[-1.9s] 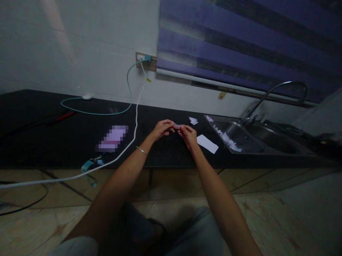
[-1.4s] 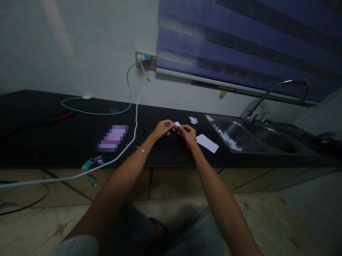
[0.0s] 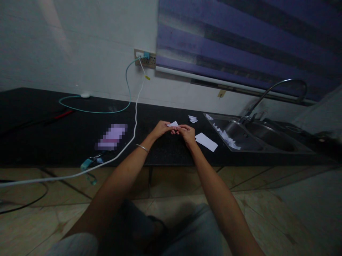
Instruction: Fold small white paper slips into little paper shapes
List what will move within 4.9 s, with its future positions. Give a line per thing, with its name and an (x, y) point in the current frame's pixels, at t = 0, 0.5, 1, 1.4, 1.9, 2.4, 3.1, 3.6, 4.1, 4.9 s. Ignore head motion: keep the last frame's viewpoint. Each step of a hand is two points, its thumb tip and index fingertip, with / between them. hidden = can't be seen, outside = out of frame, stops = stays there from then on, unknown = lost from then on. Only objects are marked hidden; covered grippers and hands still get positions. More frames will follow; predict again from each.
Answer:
small white folded paper slip: (174, 124) (176, 126) (173, 128) (173, 127) (174, 125) (170, 128) (172, 131) (172, 132) (171, 134) (174, 131)

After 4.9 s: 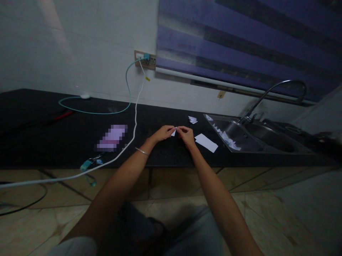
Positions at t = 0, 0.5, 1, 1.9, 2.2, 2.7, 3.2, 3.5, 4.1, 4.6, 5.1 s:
left hand: (177, 129)/(174, 135) (177, 127)/(175, 134) (173, 123)/(171, 127) (173, 128)/(173, 125) (175, 127)/(173, 132) (176, 126)/(175, 134) (176, 126)/(175, 136) (178, 128)/(177, 136) (177, 128)/(177, 136) (178, 131)/(176, 136) (176, 129)/(174, 134)

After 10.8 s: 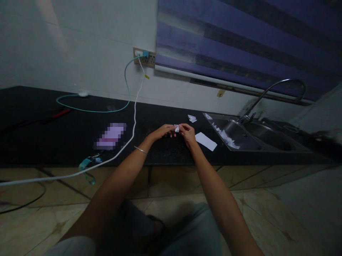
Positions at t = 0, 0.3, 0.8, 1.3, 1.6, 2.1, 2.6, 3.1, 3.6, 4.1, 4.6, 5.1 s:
left hand: (177, 128)/(177, 132) (178, 129)/(176, 135) (178, 129)/(175, 136) (177, 127)/(172, 136) (175, 123)/(174, 129) (174, 128)/(175, 125) (173, 124)/(171, 123) (175, 124)/(173, 123) (175, 124)/(174, 122) (176, 125)/(174, 124) (177, 125)/(176, 127) (176, 125)/(175, 124)

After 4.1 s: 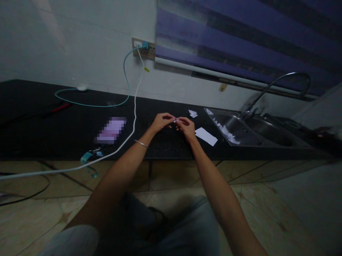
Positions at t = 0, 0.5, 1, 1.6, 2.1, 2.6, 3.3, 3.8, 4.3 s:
left hand: (176, 120)/(175, 119) (177, 120)/(176, 121) (176, 120)/(175, 119) (177, 121)/(176, 118) (175, 120)/(174, 116) (174, 120)/(173, 118) (177, 124)/(174, 126) (175, 123)/(173, 126) (174, 121)/(174, 121)

